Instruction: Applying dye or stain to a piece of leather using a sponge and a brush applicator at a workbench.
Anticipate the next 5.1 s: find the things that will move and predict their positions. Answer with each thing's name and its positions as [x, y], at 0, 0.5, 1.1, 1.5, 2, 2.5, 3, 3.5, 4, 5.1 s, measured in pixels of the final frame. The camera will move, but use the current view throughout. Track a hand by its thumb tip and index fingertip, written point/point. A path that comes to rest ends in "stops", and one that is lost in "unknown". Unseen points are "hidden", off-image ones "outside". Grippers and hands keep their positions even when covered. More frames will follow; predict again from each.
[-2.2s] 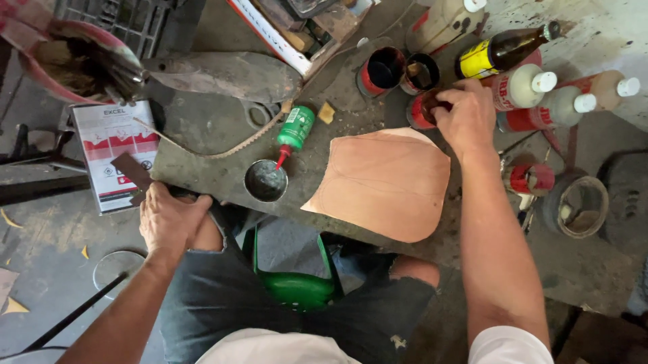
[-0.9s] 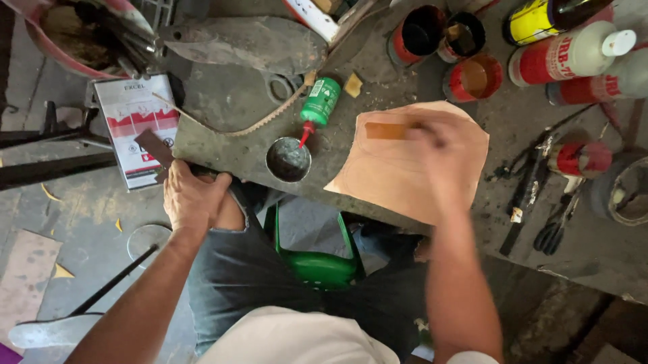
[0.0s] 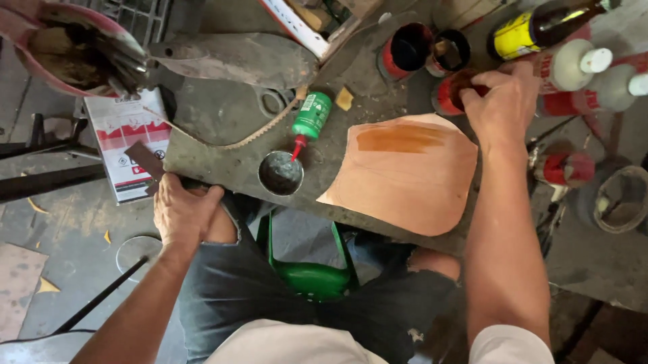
small dye-soaked sponge applicator: [464, 91] [414, 135] [372, 147] [378, 127] [389, 120] [366, 132] [362, 158] [401, 161] [464, 91] [359, 162]
right hand: [469, 85]/[476, 77] [410, 134]/[418, 124] [373, 152]/[379, 141] [369, 136]/[374, 127] [385, 126]/[391, 121] [367, 136]/[374, 130] [365, 162]/[370, 155] [398, 168]/[403, 159] [474, 89]/[478, 77] [364, 167]/[370, 157]

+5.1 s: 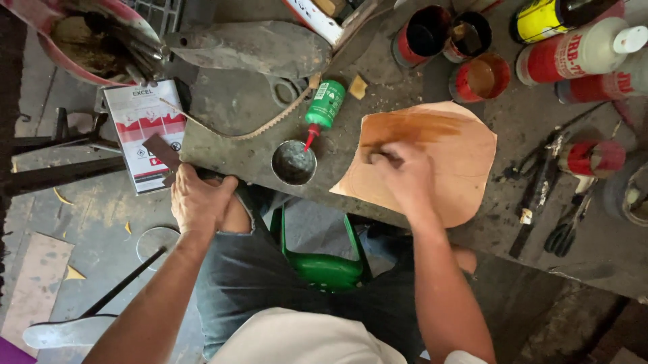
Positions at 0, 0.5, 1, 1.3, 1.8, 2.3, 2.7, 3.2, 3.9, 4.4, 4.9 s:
small dye-soaked sponge applicator: [373, 154] [371, 149] [392, 119] [390, 112] [498, 123] [486, 73] [446, 121] [399, 126] [446, 133] [515, 96] [487, 100]
right hand: [377, 158]/[384, 148] [376, 151]/[382, 139] [384, 126]/[390, 117] [386, 118]/[393, 111] [506, 125]/[507, 128] [493, 75]/[498, 64] [450, 121]/[459, 118] [405, 126]/[410, 118] [452, 135]/[452, 128] [523, 102]/[527, 100] [492, 101]/[495, 97]

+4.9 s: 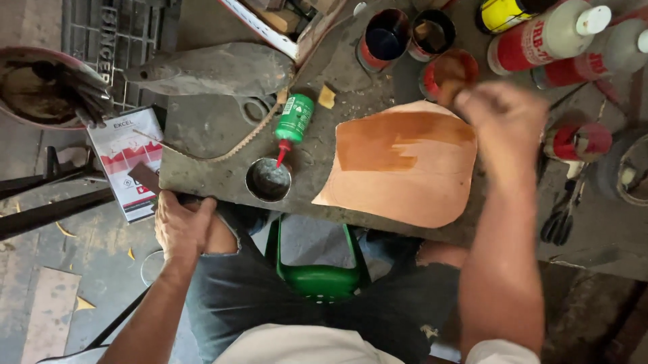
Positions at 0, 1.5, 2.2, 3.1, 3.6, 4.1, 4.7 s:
small dye-soaked sponge applicator: [453, 95] [442, 153] [439, 166] [448, 74] [428, 155] [412, 156] [471, 127]
right hand: [457, 96]/[461, 91] [441, 158]/[446, 153] [439, 171]/[443, 164] [456, 71]/[460, 61] [433, 160]/[439, 153] [412, 159]/[417, 152] [472, 129]/[479, 124]

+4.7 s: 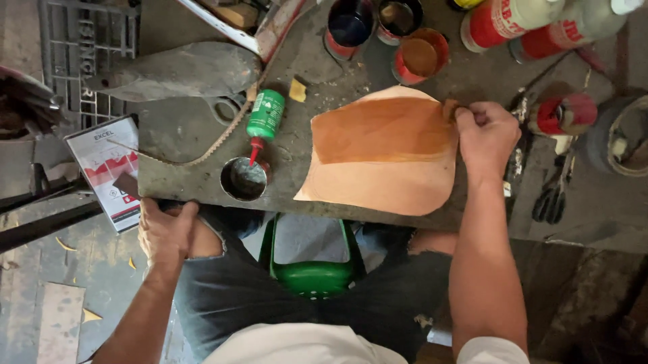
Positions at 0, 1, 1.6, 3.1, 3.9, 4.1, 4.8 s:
small dye-soaked sponge applicator: [453, 109] [467, 119] [437, 51] [463, 150] [444, 136] [417, 151] [391, 152]
right hand: [453, 112]/[461, 106] [477, 124]/[485, 121] [449, 50]/[455, 39] [472, 149]/[478, 151] [448, 140]/[456, 136] [426, 157]/[433, 148] [393, 157]/[398, 148]

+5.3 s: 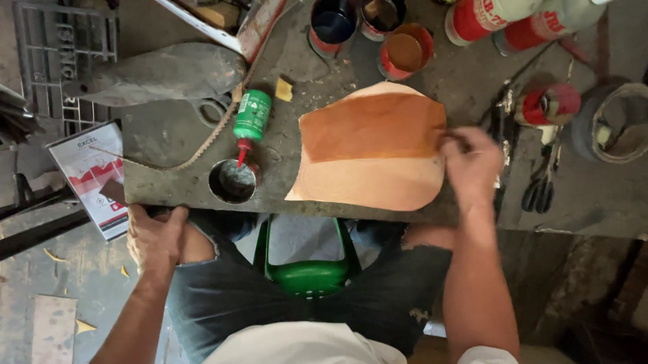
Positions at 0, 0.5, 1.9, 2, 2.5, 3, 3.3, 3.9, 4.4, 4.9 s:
small dye-soaked sponge applicator: [440, 138] [408, 116] [316, 126] [346, 116] [417, 44] [393, 81] [379, 123] [310, 125] [384, 104] [386, 116]
right hand: [445, 138]/[449, 131] [412, 119]/[417, 111] [318, 125]/[320, 115] [346, 117]/[349, 108] [428, 41]/[433, 32] [398, 84]/[401, 75] [376, 127]/[382, 118] [312, 127]/[316, 117] [384, 105]/[390, 97] [387, 119]/[390, 112]

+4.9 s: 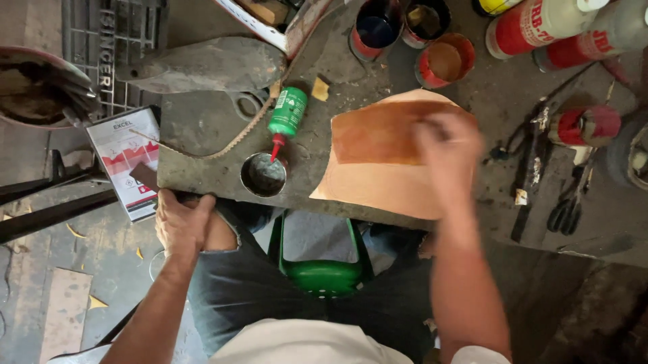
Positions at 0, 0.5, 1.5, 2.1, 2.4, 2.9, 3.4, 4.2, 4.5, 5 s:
small dye-soaked sponge applicator: [419, 123] [430, 125] [464, 139] [377, 146] [385, 150] [468, 153] [474, 146] [472, 153] [483, 148] [378, 147]
right hand: [420, 127]/[424, 119] [431, 128]/[436, 119] [468, 142]/[473, 136] [378, 152]/[380, 143] [389, 153]/[394, 145] [469, 156]/[473, 150] [474, 148]/[480, 142] [477, 156]/[483, 150] [485, 153]/[491, 147] [378, 147]/[382, 138]

